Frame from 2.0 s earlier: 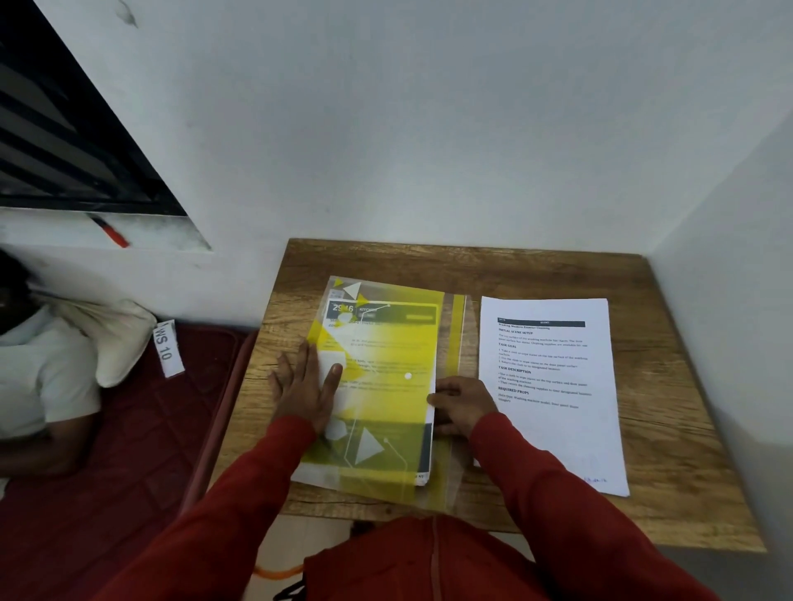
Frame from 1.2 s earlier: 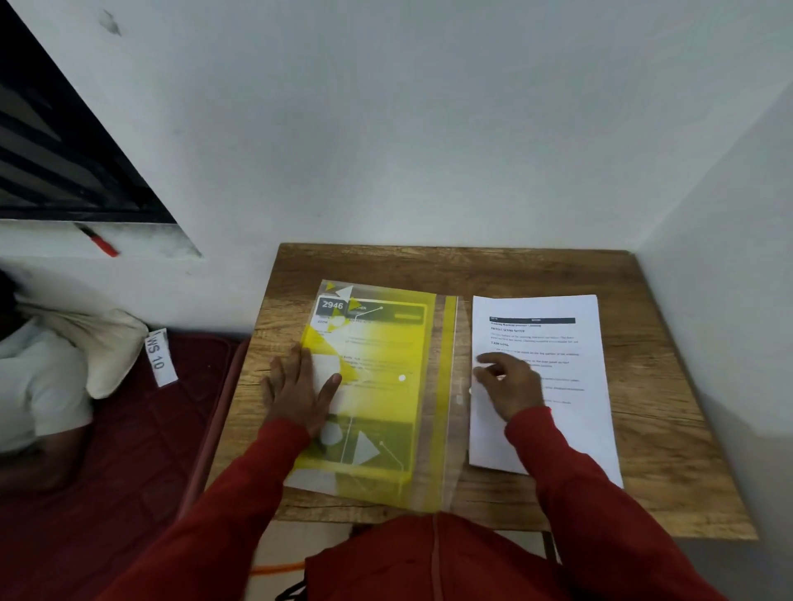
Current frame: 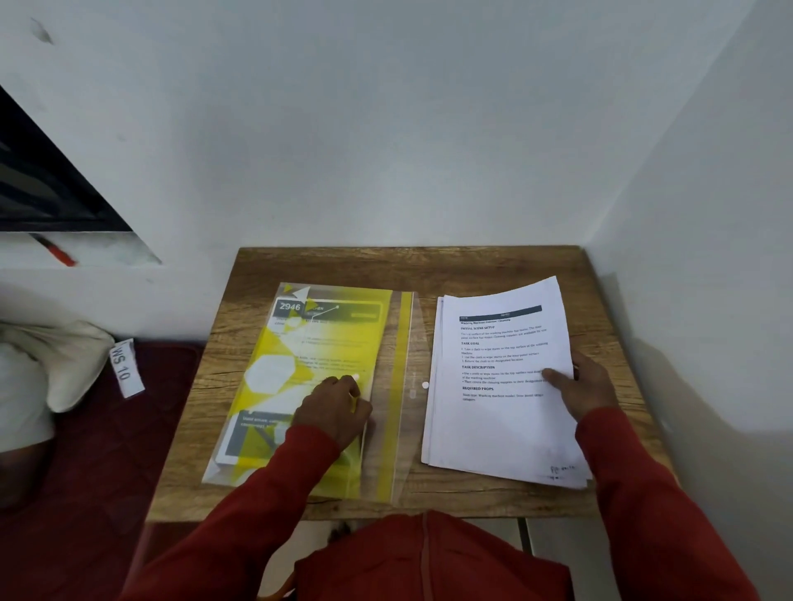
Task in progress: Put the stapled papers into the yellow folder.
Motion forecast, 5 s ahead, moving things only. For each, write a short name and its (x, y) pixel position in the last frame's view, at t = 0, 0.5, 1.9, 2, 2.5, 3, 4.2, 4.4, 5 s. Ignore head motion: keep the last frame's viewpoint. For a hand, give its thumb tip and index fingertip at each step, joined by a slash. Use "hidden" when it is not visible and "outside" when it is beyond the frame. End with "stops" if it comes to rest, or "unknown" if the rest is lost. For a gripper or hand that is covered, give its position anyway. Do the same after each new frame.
yellow plastic folder: (317, 389) (316, 388) (312, 384) (310, 383) (301, 376) (291, 382) (306, 386) (328, 383) (326, 379)
stapled printed papers: (502, 380) (512, 365) (479, 399) (462, 403) (453, 405) (391, 372) (333, 382) (320, 374) (279, 372)
left hand: (365, 400)/(355, 394) (358, 397)/(353, 393) (353, 397)/(351, 394) (351, 396)/(350, 393) (329, 384)/(329, 377) (333, 410)/(335, 395) (251, 384)/(233, 364) (264, 381)/(247, 364) (259, 378)/(249, 361)
right hand: (543, 375)/(549, 355) (544, 364)/(553, 342) (517, 364)/(514, 332) (500, 362)/(491, 332) (485, 356)/(472, 332) (444, 344)/(439, 323) (395, 373)/(398, 362) (389, 368)/(390, 357) (377, 356)/(377, 341)

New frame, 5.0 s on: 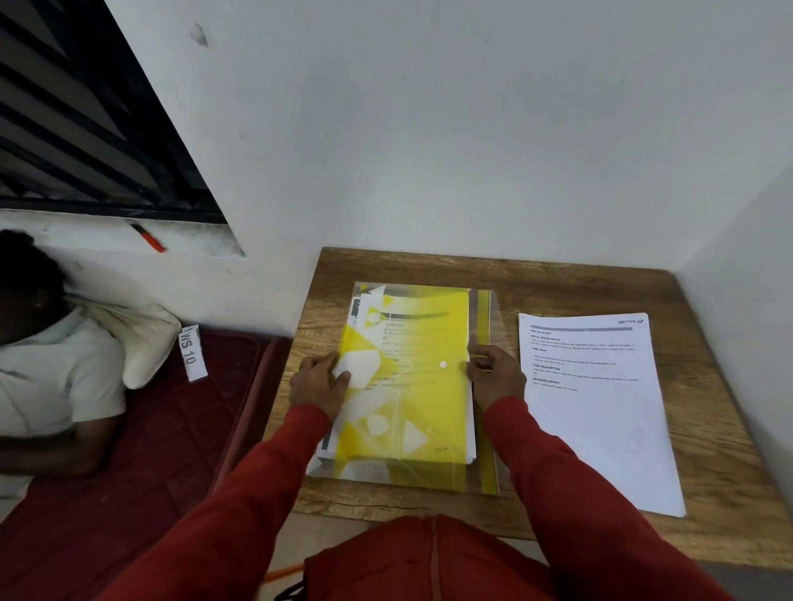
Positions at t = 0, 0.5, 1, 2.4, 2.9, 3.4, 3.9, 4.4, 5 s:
yellow plastic folder: (409, 384) (410, 383) (414, 381) (397, 373) (384, 377) (395, 380) (398, 393) (404, 387) (404, 381)
stapled printed papers: (595, 403) (595, 403) (580, 400) (526, 403) (468, 383) (426, 389) (406, 388) (395, 378) (392, 375)
left hand: (346, 376)/(334, 358) (351, 380)/(333, 355) (480, 397)/(451, 356) (420, 389)/(420, 373) (424, 422)/(421, 399) (431, 433)/(432, 399) (338, 382)/(318, 373) (339, 379)/(328, 378) (337, 380)/(327, 374)
right hand: (469, 366)/(469, 351) (482, 365)/(474, 351) (604, 400)/(653, 390) (568, 378)/(565, 368) (509, 377)/(506, 366) (463, 373)/(458, 367) (464, 386)/(467, 380) (460, 371)/(456, 363) (458, 345)/(448, 369)

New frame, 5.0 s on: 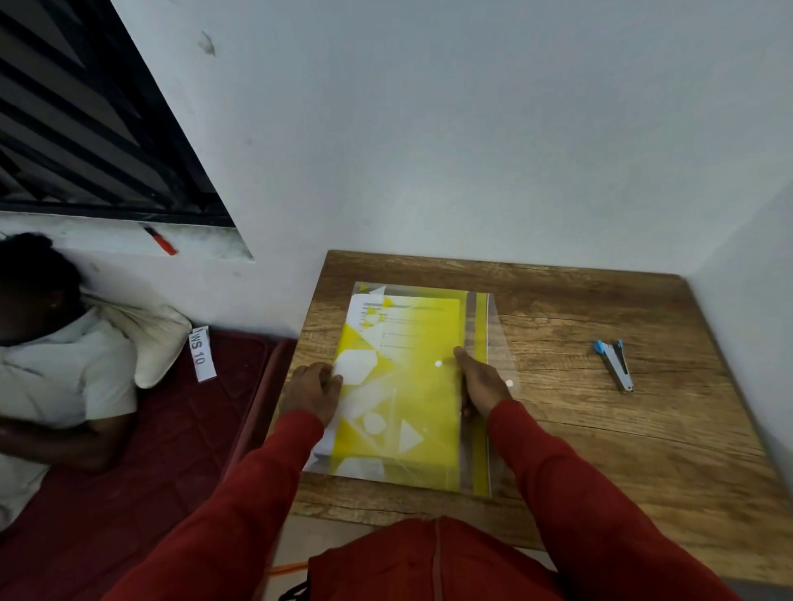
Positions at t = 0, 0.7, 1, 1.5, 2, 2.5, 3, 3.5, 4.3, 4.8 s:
yellow plastic folder: (406, 384) (426, 396) (440, 395) (444, 393) (441, 398) (440, 399) (439, 397) (438, 397) (446, 384) (439, 347)
stapled printed papers: (394, 378) (430, 388) (430, 388) (430, 388) (430, 388) (430, 388) (430, 388) (430, 388) (438, 381) (433, 347)
left hand: (339, 382)/(330, 377) (377, 387)/(352, 361) (412, 396)/(372, 358) (474, 411)/(457, 364) (487, 418)/(464, 371) (483, 420)/(464, 372) (481, 420)/(463, 372) (476, 422)/(460, 377) (465, 372)/(441, 350) (429, 388)/(410, 349)
right hand: (460, 349)/(450, 373) (471, 410)/(487, 363) (513, 395)/(517, 360) (536, 399)/(548, 394) (492, 395)/(489, 385) (485, 399)/(481, 391) (483, 401)/(481, 387) (478, 411)/(482, 396) (477, 431)/(472, 411) (474, 384)/(477, 350)

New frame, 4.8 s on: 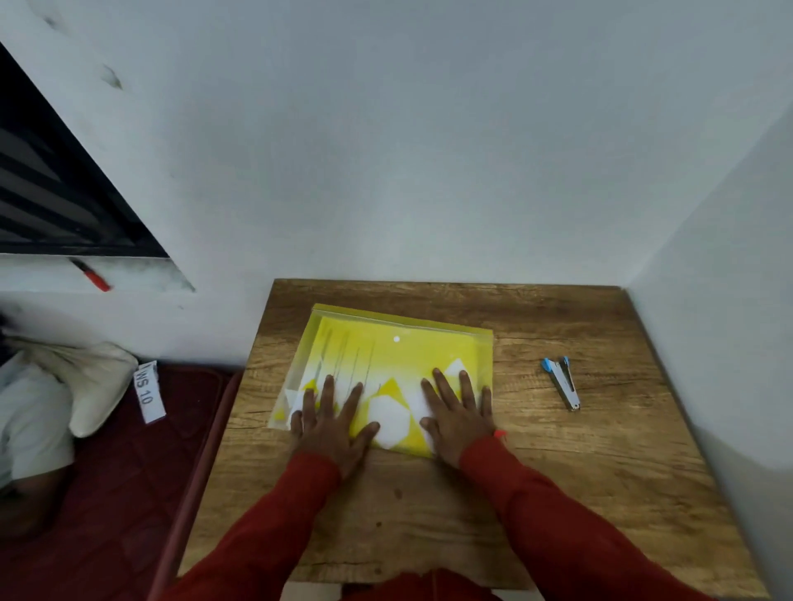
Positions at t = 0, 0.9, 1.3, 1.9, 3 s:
yellow plastic folder: (387, 378) (368, 327) stops
stapled printed papers: (382, 378) (368, 329) stops
small blue and silver stapler: (563, 382) (563, 382) (537, 349) (489, 293) (490, 295)
left hand: (376, 424)/(358, 382) (361, 363)/(341, 334) (361, 373)/(346, 344) (358, 379)/(346, 347) (362, 379)/(352, 351)
right hand: (424, 414)/(426, 377) (514, 353)/(531, 334) (530, 362)/(545, 343) (489, 309)/(490, 288) (436, 369)/(427, 348)

